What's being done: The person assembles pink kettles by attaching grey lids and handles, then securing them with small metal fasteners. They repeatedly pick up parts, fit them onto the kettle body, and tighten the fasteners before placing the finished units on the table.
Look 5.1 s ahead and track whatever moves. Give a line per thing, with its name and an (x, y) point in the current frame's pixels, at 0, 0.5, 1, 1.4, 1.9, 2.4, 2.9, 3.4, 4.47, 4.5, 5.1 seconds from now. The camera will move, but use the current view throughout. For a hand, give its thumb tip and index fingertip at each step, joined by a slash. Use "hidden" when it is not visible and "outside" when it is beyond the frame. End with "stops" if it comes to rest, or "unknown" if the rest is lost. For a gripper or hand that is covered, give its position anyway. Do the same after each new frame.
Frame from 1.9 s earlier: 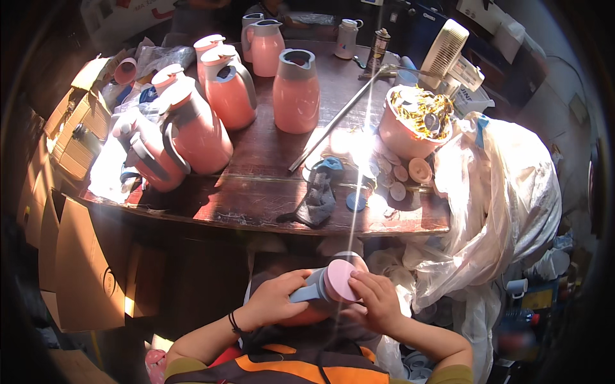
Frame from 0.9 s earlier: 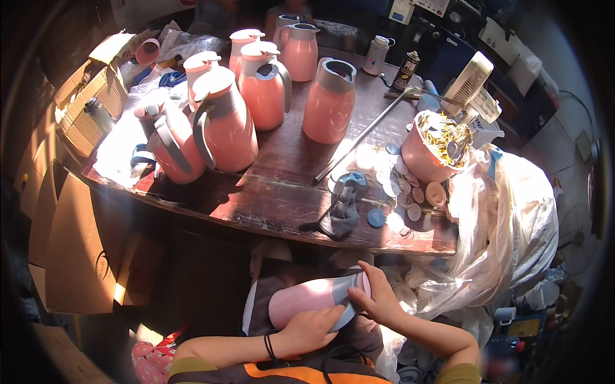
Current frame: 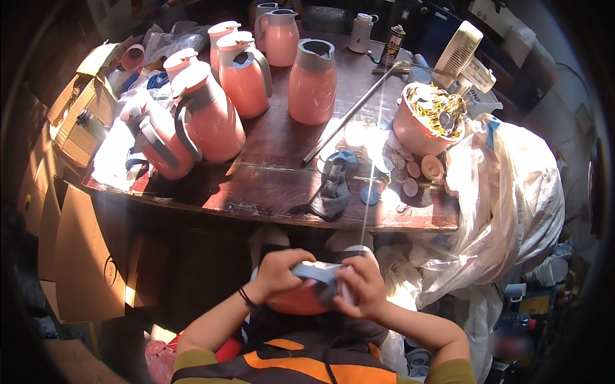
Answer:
pink kettle with grey handle: (306, 290) (308, 288) (308, 279) (307, 276) (311, 282) (304, 292) (312, 290) (313, 270) (319, 274) stops
pink lid with grey lever: (347, 286) (360, 257) (361, 257) (357, 273) (360, 251) (351, 285) (364, 267) (316, 224) (327, 224) stops
round tag with gold string: (370, 196) (370, 196) (370, 196) (370, 196) (370, 196) (370, 196) (370, 196) (366, 222) (334, 275) (334, 275) (343, 267)
left hand: (313, 274)/(315, 261) (352, 318)/(349, 301) (347, 310)/(341, 301) (324, 295)/(320, 286) (349, 309)/(341, 293) (318, 275)/(315, 263) (346, 310)/(336, 295) (310, 272)/(310, 263) (320, 282)/(326, 261) (319, 281)/(324, 262) (278, 264)/(290, 269)
right hand: (337, 297)/(340, 271) (353, 255)/(357, 237) (352, 261)/(356, 240) (349, 290)/(346, 266) (354, 254)/(355, 236) (359, 318)/(341, 286) (356, 299)/(344, 248) (363, 237)/(363, 218) (342, 264)/(333, 261) (342, 264)/(332, 261) (357, 263)/(351, 265)

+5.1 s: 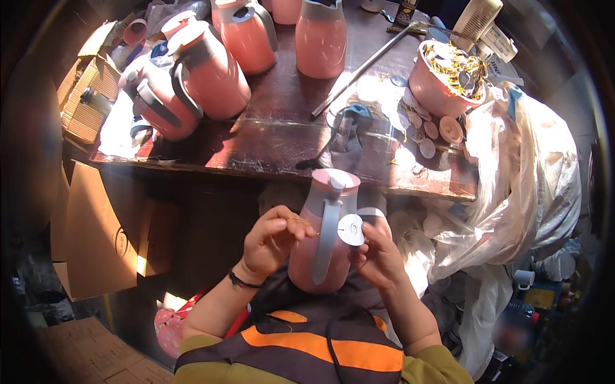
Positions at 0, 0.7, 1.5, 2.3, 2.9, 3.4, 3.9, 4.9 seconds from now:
pink kettle with grey handle: (325, 235) (325, 235) (328, 237) (324, 259) (219, 117) (199, 83) stops
pink lid with grey lever: (335, 180) (335, 180) (336, 182) (327, 217) (202, 78) (173, 51) stops
round tag with gold string: (352, 229) (337, 236) (319, 206) (313, 212) (220, 132) (179, 97) hidden hidden
pink kettle with grey handle: (321, 40) (321, 40) (321, 40) hidden hidden hidden (342, 257) (329, 259)
left hand: (280, 223)/(292, 228) (324, 246)/(336, 233) (310, 210)/(310, 202) (304, 209)/(309, 200) (279, 190)/(279, 170) (252, 142)/(250, 128) (340, 223)/(347, 184) (293, 201)/(296, 195)
right hand: (368, 226)/(360, 228) (326, 267)/(321, 245) (327, 259)/(319, 241) (355, 255)/(364, 237) (236, 118)/(239, 96) (331, 13)/(335, 9) (392, 181)/(377, 193) (390, 295)/(387, 298)

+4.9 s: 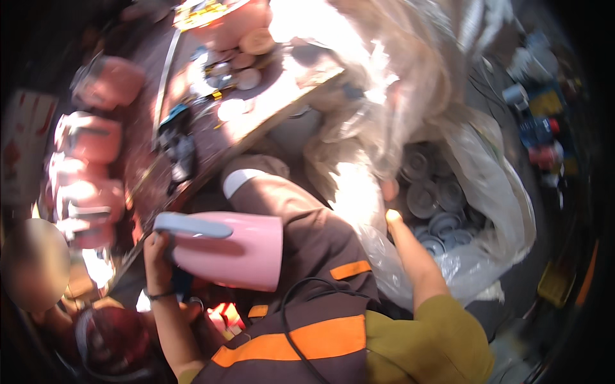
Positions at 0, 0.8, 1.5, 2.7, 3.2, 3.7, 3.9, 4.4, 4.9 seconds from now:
pink kettle with grey handle: (227, 250) (229, 231) (224, 203) (225, 244) (210, 241) (200, 155) (192, 142) (204, 179) (163, 9)
left hand: (160, 235)/(173, 223) (191, 244)/(204, 234) (173, 246)/(187, 234) (186, 267)/(201, 256) (153, 277)/(164, 264) (135, 251)/(129, 231) (164, 237)/(146, 219) (143, 236)/(149, 218) (148, 198)/(146, 195)
right hand: (383, 208)/(384, 212) (267, 247)/(264, 220) (305, 207)/(300, 167) (244, 269)/(242, 258) (232, 239)/(217, 209) (228, 158)/(233, 159) (221, 159)/(222, 165) (237, 221)/(188, 140) (142, 34)/(177, 5)

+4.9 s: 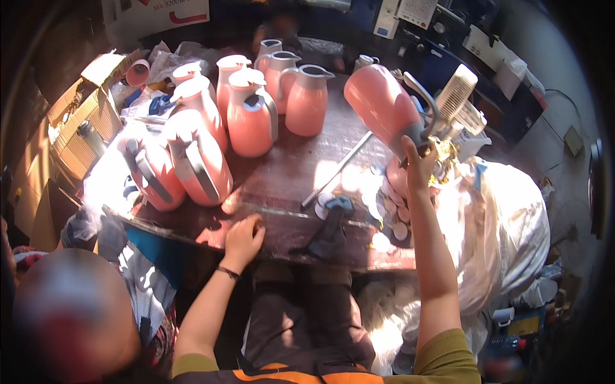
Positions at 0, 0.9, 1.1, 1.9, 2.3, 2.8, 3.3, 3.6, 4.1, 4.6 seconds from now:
pink kettle with grey handle: (386, 108) (325, 65) stops
pink kettle with grey handle: (307, 102) (307, 102) (310, 104) (305, 261) (288, 298) (322, 308) (310, 327) (295, 322) (307, 315) (303, 312)
left hand: (261, 228)/(259, 221) (262, 240)/(258, 236) (261, 237)/(259, 233) (254, 266)/(265, 256) (240, 314)/(245, 302) (268, 319)/(267, 301) (273, 294)/(282, 295) (262, 295)/(269, 288) (271, 289)/(279, 283) (256, 288)/(268, 287)
right hand: (403, 140)/(420, 141) (316, 82)/(329, 72) (324, 94)/(334, 90) (377, 279)/(357, 281) (354, 334)/(348, 320) (352, 322)/(350, 309) (382, 322)/(376, 316) (395, 345)/(403, 342) (371, 360)/(384, 356) (399, 353)/(405, 357)

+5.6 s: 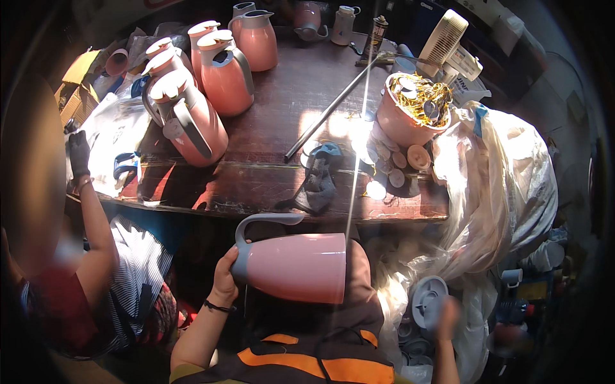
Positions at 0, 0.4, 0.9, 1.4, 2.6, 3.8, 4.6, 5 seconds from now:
pink kettle with grey handle: (291, 267) (278, 261) (296, 261) (302, 258) (271, 301) (321, 269) (317, 282) (305, 283)
round grey kettle base: (430, 301) (368, 295) (356, 243) (363, 242) hidden hidden hidden hidden
pink lid with grey lever: hidden hidden hidden hidden hidden (468, 239) (440, 228) (347, 265)
left hand: (233, 247)/(249, 243) (217, 252)/(234, 248) (230, 256)/(248, 254) (238, 281)/(247, 266) (216, 239)/(215, 233) (282, 275)/(290, 266) (307, 291)/(305, 278) (313, 299)/(312, 285)
right hand: (442, 303)/(442, 297) (368, 314)/(374, 297) (373, 279)/(372, 261) (371, 264)/(357, 254) (321, 283)/(309, 287) (463, 245)/(480, 229) (438, 239)/(446, 225) (343, 283)/(345, 243)

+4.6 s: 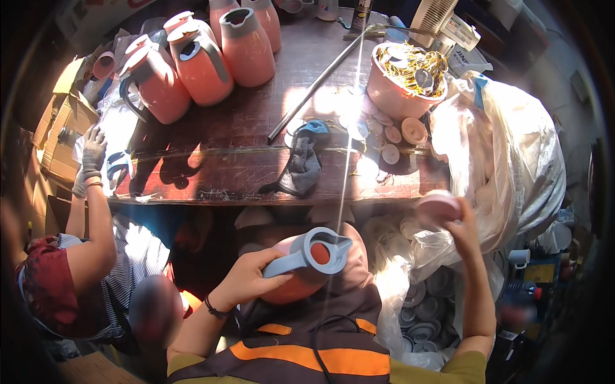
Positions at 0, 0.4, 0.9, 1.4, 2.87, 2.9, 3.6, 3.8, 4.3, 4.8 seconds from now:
pink kettle with grey handle: (300, 270) (285, 272) (279, 279) (276, 293) (278, 289) (278, 281) (282, 249) stops
pink lid with grey lever: (438, 208) (324, 255) (315, 274) (302, 308) (308, 244) (300, 235) (267, 199) stops
round tag with gold string: (367, 168) (367, 168) (367, 168) (367, 168) (367, 168) (367, 168) (302, 257) (300, 250) (320, 251) (311, 237)
left hand: (290, 279)/(289, 266) (297, 288)/(297, 272) (289, 293)/(292, 277) (281, 264)/(286, 258) (275, 289)/(271, 278) (273, 286)/(270, 276) (282, 254)/(288, 230) (280, 256)/(291, 246) (272, 269)/(276, 266) (243, 250)/(250, 252)
right hand: (437, 221)/(445, 204) (327, 271)/(329, 227) (316, 290)/(306, 255) (315, 324)/(293, 317) (326, 224)/(313, 204) (336, 214)/(333, 189) (309, 253)/(305, 246) (302, 257)/(294, 251) (330, 247)/(325, 244) (322, 243)/(317, 235)

